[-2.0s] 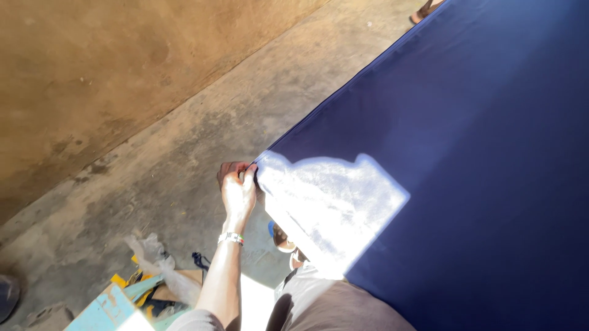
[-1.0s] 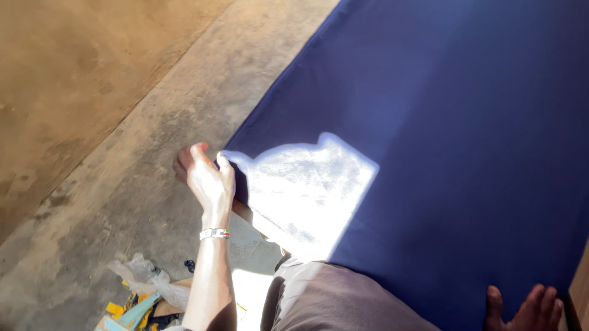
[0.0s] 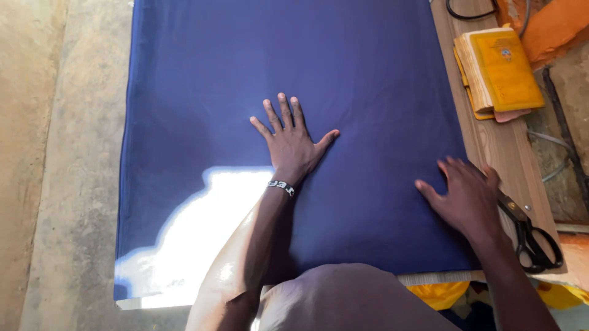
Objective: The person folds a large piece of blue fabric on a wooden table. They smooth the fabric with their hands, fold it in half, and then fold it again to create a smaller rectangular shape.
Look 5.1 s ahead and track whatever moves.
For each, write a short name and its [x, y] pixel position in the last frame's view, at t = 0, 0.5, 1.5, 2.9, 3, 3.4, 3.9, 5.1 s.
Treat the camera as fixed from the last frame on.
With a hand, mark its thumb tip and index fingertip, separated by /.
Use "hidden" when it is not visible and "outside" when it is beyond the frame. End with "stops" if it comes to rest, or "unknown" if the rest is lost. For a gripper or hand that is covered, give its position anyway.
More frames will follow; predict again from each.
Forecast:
large blue fabric: [290, 101] [288, 93] [291, 87] [300, 94] [297, 93] [311, 97] [283, 74] outside
left hand: [338, 131]/[292, 97] [339, 129]/[294, 99] [340, 128]/[296, 98] [346, 96]/[339, 89] [352, 93]/[346, 86] [381, 92]/[380, 89] [448, 60]/[450, 66] [436, 90]/[443, 59]
right hand: [416, 182]/[440, 161] [394, 118]/[427, 95] [395, 115]/[428, 95] [396, 116]/[429, 95] [396, 116]/[430, 95] [397, 114]/[430, 95] [397, 117]/[433, 94] [433, 79]/[449, 64]

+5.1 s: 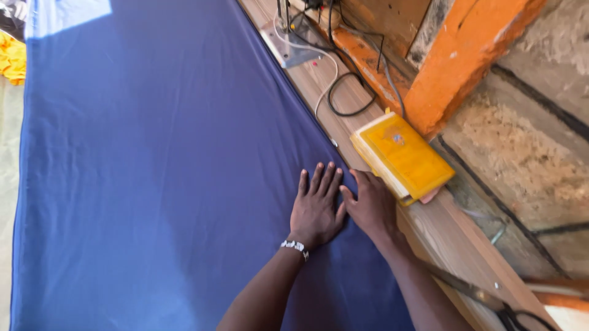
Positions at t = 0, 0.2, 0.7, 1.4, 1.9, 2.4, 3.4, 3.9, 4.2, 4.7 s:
large blue fabric: [175, 175] [187, 189] [211, 267] [213, 279] [205, 285] [218, 283] [220, 290] [216, 295] [207, 306] [210, 295]
left hand: [347, 202]/[340, 171] [349, 204]/[338, 175] outside outside outside outside outside outside/[203, 318] outside/[202, 324] outside/[202, 323]
right hand: [341, 189]/[349, 170] [373, 234]/[382, 210] outside/[417, 317] outside/[420, 301] outside/[420, 312] outside/[423, 310] outside/[423, 300] outside/[373, 310] outside/[281, 312] outside/[281, 303]

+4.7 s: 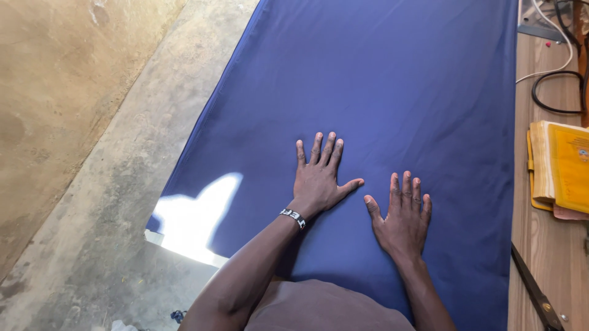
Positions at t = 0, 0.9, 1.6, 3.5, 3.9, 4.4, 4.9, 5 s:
large blue fabric: [364, 129] [362, 130] [365, 121] [414, 20] [413, 10] [415, 10] outside outside
left hand: [364, 182]/[340, 143] [365, 183]/[339, 144] [368, 184]/[345, 142] [526, 167]/[532, 128] [532, 166]/[544, 133] [517, 151]/[518, 137] [535, 51]/[526, 29] [538, 46]/[529, 27]
right hand: [365, 199]/[396, 177] [364, 200]/[394, 178] [434, 233]/[476, 218] [490, 225]/[490, 215] [468, 74]/[500, 51] [475, 69]/[510, 51] [478, 66]/[502, 57] [478, 64]/[504, 56]

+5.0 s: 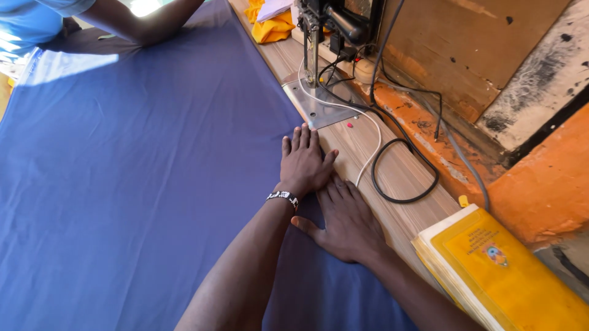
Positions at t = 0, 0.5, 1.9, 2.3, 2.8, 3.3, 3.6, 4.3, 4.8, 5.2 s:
large blue fabric: [156, 198] [153, 187] [174, 203] [208, 197] [173, 242] outside outside outside outside outside
left hand: [337, 150]/[314, 131] [336, 149]/[313, 129] [340, 154]/[319, 129] [348, 158]/[320, 128] [410, 294]/[398, 274] outside outside outside outside outside
right hand: [293, 221]/[313, 183] [315, 206]/[322, 187] [302, 193]/[329, 151] [347, 267]/[382, 219] [348, 266]/[377, 221] outside outside outside outside unknown

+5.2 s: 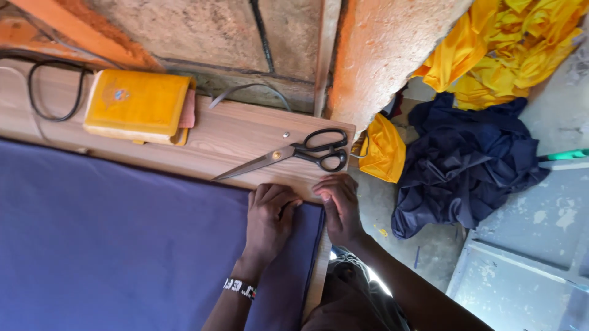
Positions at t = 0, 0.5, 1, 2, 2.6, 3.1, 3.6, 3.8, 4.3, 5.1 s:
large blue fabric: [124, 239] [130, 226] [114, 235] [111, 240] [105, 240] outside outside outside outside outside
left hand: [302, 203]/[300, 203] [304, 201]/[299, 201] [308, 210]/[302, 199] [305, 205]/[301, 198] [305, 204]/[300, 198] [254, 214]/[232, 197] [236, 222]/[186, 215] [236, 223]/[184, 215] [200, 287]/[161, 278] outside
right hand: [328, 193]/[315, 196] [326, 193]/[314, 192] [304, 210]/[309, 204] [313, 205]/[315, 206] [311, 205]/[313, 205] [310, 206]/[308, 208] [309, 208]/[307, 209] [298, 212]/[294, 205] [211, 269]/[201, 225] [221, 265]/[210, 222]

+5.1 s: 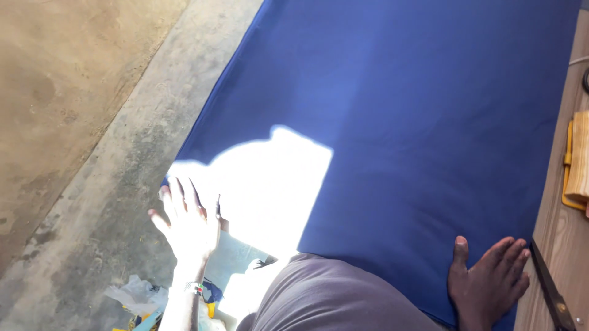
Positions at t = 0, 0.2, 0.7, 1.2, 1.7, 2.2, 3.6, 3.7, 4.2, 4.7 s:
large blue fabric: [391, 115] [390, 111] [398, 104] [370, 97] [371, 97] [370, 99] [394, 100] [392, 102] [382, 109] [380, 110]
left hand: [217, 199]/[186, 178] [255, 161]/[222, 156] [365, 119]/[321, 90] [277, 178]/[231, 158] [212, 199]/[155, 207] [334, 131]/[285, 105] [347, 143]/[312, 102] [381, 152]/[361, 102] [369, 243]/[392, 200] [289, 163]/[265, 138]

